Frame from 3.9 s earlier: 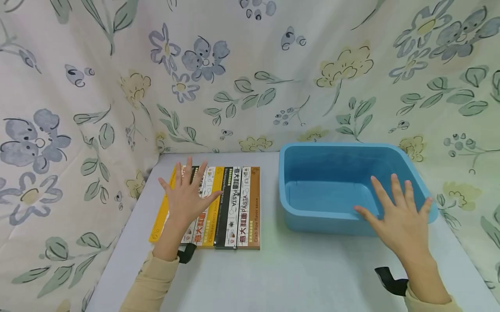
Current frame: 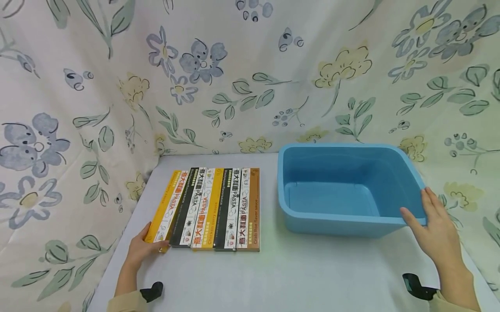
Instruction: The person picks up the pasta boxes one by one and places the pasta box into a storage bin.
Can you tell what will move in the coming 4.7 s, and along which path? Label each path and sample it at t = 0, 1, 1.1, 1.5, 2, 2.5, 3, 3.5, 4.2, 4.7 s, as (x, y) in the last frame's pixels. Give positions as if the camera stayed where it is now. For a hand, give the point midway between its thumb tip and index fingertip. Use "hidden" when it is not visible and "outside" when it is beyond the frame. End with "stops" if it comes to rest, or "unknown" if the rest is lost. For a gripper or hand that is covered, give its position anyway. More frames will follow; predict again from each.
yellow and white pasta box: (166, 206) (166, 205) (167, 203) (169, 198) (176, 189) (188, 180) (206, 173) (223, 169) (258, 172) (281, 175)
left hand: (157, 232) (156, 231) (155, 230) (157, 226) (162, 219) (173, 211) (188, 204) (200, 201) (227, 201) (243, 198)

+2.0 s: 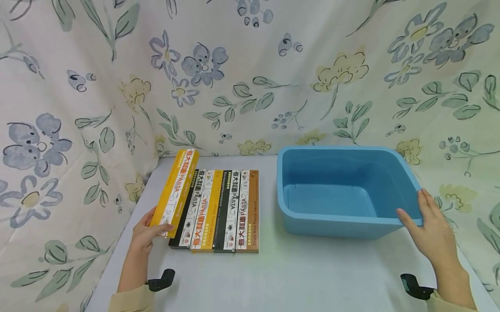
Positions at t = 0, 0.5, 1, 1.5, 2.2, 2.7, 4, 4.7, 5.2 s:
yellow and white pasta box: (176, 190) (189, 180) (207, 173) (223, 169) (258, 172) (280, 174) (336, 181) (343, 196) (345, 202)
left hand: (162, 220) (173, 211) (188, 205) (200, 201) (227, 202) (243, 198) (294, 184) (317, 190) (330, 198)

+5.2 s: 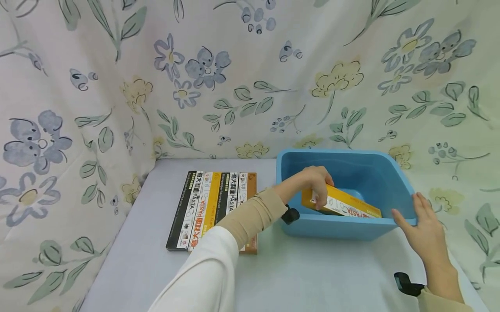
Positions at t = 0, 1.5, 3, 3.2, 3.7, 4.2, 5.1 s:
yellow and white pasta box: (342, 203) (335, 210) (330, 212) stops
left hand: (329, 198) (333, 204) (253, 213) (231, 217) (175, 234) (178, 239) (177, 244)

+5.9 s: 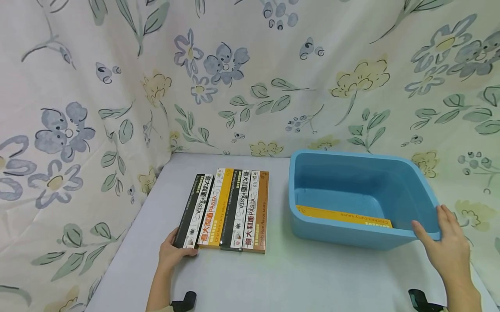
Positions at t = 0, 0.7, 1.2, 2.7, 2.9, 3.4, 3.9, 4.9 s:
black and white pasta box: (195, 210) (191, 199) (199, 189) (277, 173) (287, 172) (307, 170) (326, 172) (342, 179)
left hand: (185, 241) (181, 233) (188, 225) (251, 206) (258, 201) (272, 194) (289, 187) (316, 176)

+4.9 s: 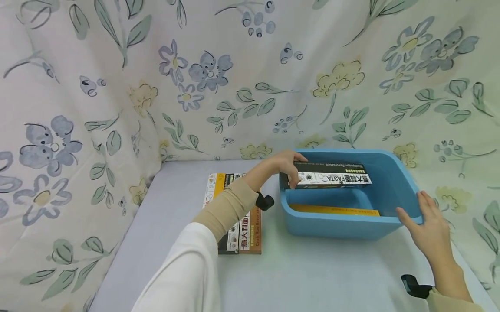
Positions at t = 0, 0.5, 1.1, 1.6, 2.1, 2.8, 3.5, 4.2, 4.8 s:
black and white pasta box: (327, 174) (329, 179) (335, 184) (337, 185) (337, 187) (336, 191) (329, 198) stops
left hand: (303, 173) (314, 173) (326, 179) (326, 179) (324, 181) (325, 182) (317, 165) (259, 185) (216, 218)

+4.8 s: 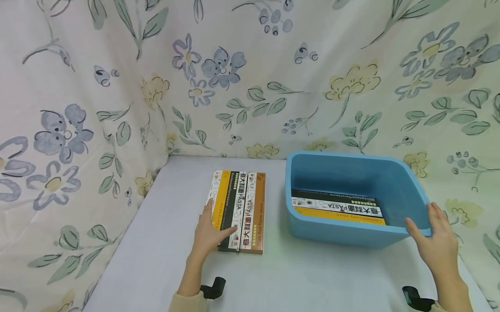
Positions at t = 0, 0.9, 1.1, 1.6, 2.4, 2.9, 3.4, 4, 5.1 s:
yellow and white pasta box: (216, 204) (216, 204) (216, 206) (216, 209) (213, 198) (224, 187) (249, 186) (274, 188) (318, 184)
left hand: (221, 216) (211, 235) (215, 235) (212, 239) (208, 232) (215, 220) (230, 221) (243, 216) (282, 192)

